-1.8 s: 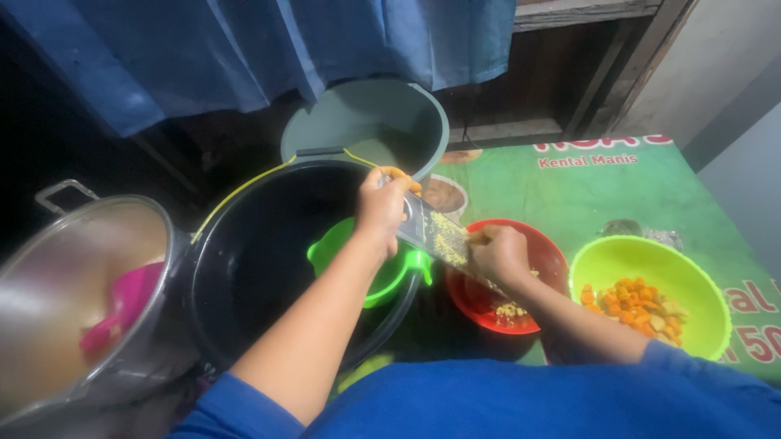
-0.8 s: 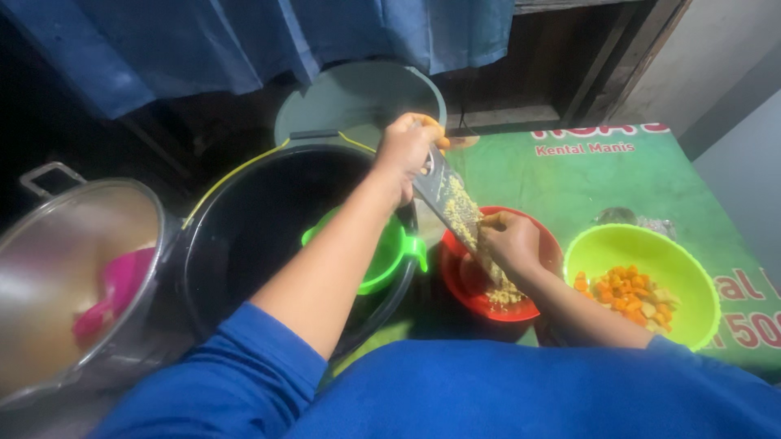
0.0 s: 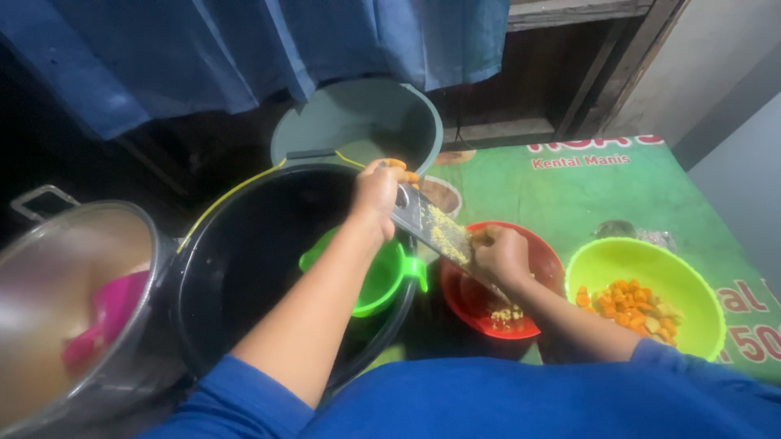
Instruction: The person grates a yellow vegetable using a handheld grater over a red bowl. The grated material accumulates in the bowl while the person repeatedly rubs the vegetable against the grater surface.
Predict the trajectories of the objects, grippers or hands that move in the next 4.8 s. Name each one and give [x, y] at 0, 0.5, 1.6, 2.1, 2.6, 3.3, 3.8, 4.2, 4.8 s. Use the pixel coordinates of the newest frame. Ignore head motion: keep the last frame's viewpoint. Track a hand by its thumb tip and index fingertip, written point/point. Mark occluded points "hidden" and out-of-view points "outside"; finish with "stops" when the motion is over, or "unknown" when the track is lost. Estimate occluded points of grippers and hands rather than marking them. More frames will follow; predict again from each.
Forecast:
small pale yellow ginger piece: [475, 238] [487, 248] [465, 235] [460, 234] [462, 234] [465, 233] [471, 237] [484, 246] [448, 227]
right hand: [471, 239]/[468, 235] [483, 249]/[481, 245] [467, 248]/[462, 243] [465, 246]/[463, 239] [466, 247]/[461, 243] [465, 246]/[461, 238] [471, 247]/[467, 241] [478, 252]/[479, 247] [459, 241]/[453, 234]

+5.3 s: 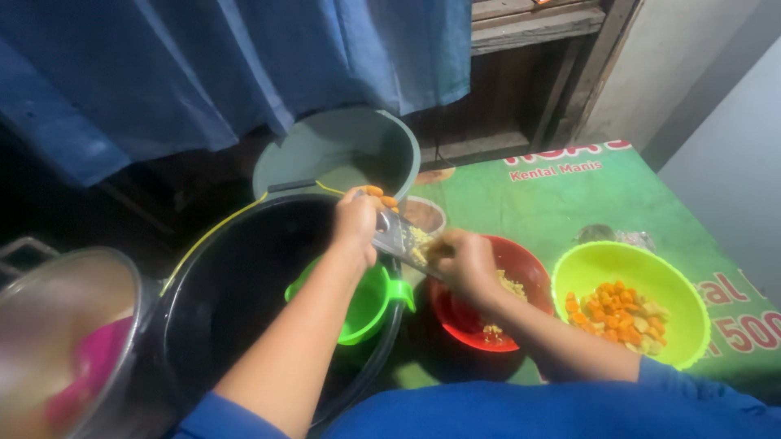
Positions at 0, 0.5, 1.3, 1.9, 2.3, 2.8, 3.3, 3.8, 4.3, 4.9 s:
small pale yellow ginger piece: [428, 246] [429, 248] [470, 265] [456, 257] [471, 267] [473, 267] [478, 272] [444, 252] [454, 255] [476, 268]
right hand: [442, 259]/[436, 253] [444, 261]/[438, 255] [470, 269]/[466, 265] [458, 268]/[453, 262] [466, 273]/[467, 270] [470, 273]/[468, 269] [475, 280]/[472, 274] [451, 263]/[447, 257] [458, 264]/[453, 260] [469, 270]/[468, 267]

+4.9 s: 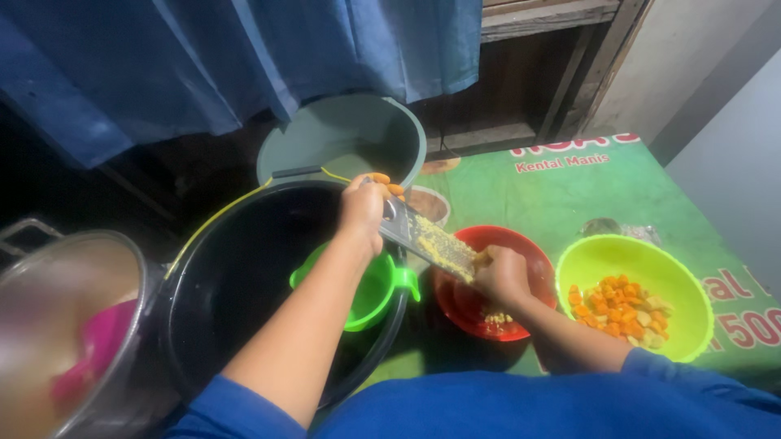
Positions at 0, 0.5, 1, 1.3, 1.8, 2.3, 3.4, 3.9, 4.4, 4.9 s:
small pale yellow ginger piece: [480, 259] [482, 260] [484, 260] [442, 241] [479, 260] [474, 257] [465, 248] [466, 249] [457, 247] [457, 249]
right hand: [473, 261]/[472, 257] [475, 263]/[472, 258] [477, 266]/[475, 259] [451, 256]/[446, 250] [478, 264]/[475, 262] [471, 256]/[469, 253] [462, 256]/[459, 253] stops

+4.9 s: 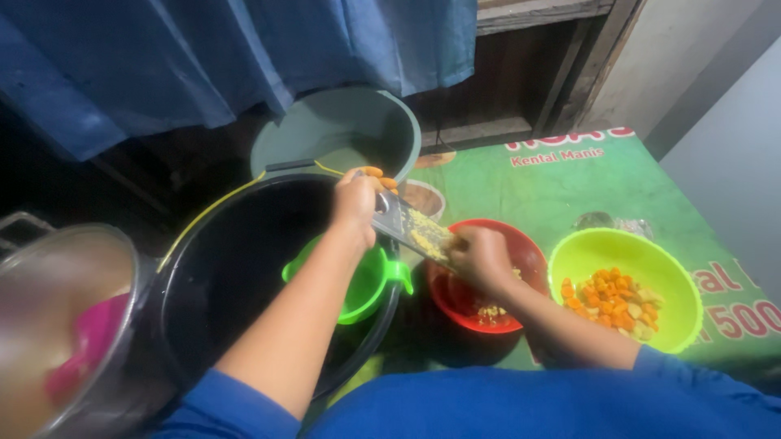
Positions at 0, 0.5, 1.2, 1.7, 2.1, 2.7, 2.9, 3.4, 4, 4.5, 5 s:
small pale yellow ginger piece: [451, 241] [451, 244] [459, 247] [456, 244] [466, 248] [445, 246] [461, 249] [462, 246] [465, 247] [471, 247] [465, 244]
right hand: [452, 251]/[449, 248] [452, 255]/[449, 252] [461, 253]/[456, 249] [453, 250]/[452, 247] [464, 252]/[459, 251] [453, 256]/[447, 253] [464, 256]/[457, 254] [460, 249]/[462, 243] stops

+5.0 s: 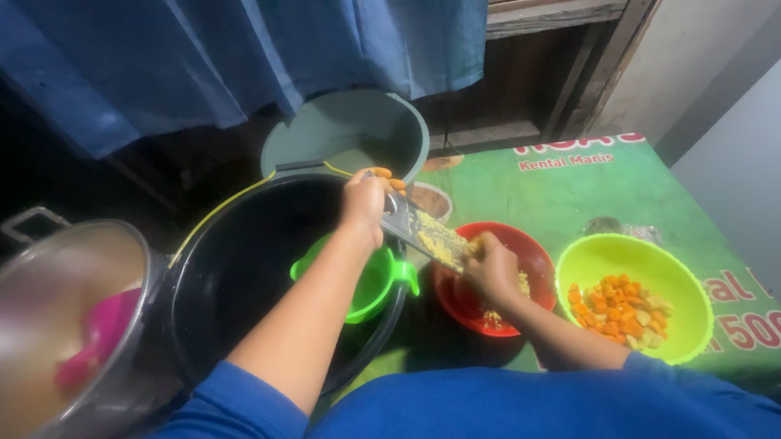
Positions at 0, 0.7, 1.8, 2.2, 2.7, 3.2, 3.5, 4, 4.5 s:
flat metal hand grater: [438, 238] [437, 240] [438, 240] [432, 241] [440, 244] [445, 245] [454, 246] [452, 242] [448, 242]
small pale yellow ginger piece: [471, 249] [464, 248] [480, 252] [419, 223] hidden hidden hidden hidden hidden
left hand: [389, 189]/[389, 173] [387, 190]/[387, 174] [386, 189]/[387, 173] [387, 190]/[387, 174] [386, 189]/[385, 174] [398, 174]/[410, 178] [413, 164]/[424, 168] [405, 154]/[420, 165] [389, 157]/[411, 169]
right hand: [465, 253]/[473, 249] [460, 252]/[470, 253] [477, 265]/[480, 253] [426, 246]/[427, 227] [494, 288]/[496, 275] [484, 272]/[485, 267] [505, 279]/[508, 269] [625, 327]/[643, 305] [582, 292]/[593, 261]

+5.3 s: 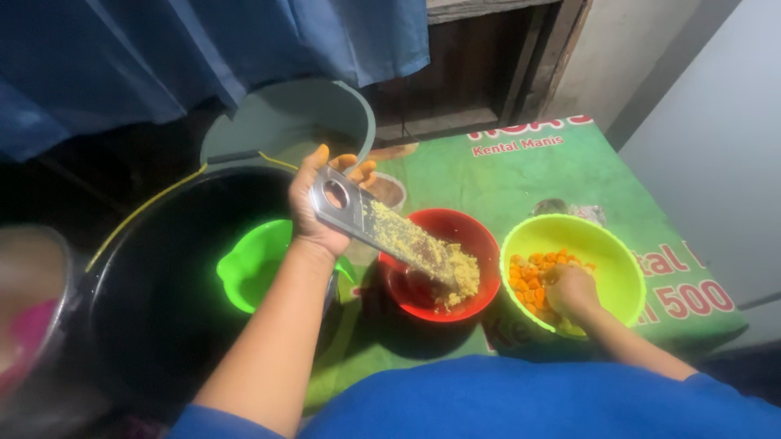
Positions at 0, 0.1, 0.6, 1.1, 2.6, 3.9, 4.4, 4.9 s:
pale yellow ginger chunk: [550, 277] [550, 274] [544, 248] [407, 231] [422, 234] [423, 227] stops
left hand: [319, 149]/[348, 161] [318, 148]/[347, 159] [339, 169]/[352, 165] [336, 160]/[348, 173] [338, 168]/[348, 177] stops
right hand: [550, 284]/[546, 278] [552, 285]/[550, 277] [538, 245]/[543, 242] [400, 233]/[401, 220] [418, 234]/[421, 233] [420, 234]/[419, 229] [421, 235]/[420, 231] [420, 238]/[421, 235]

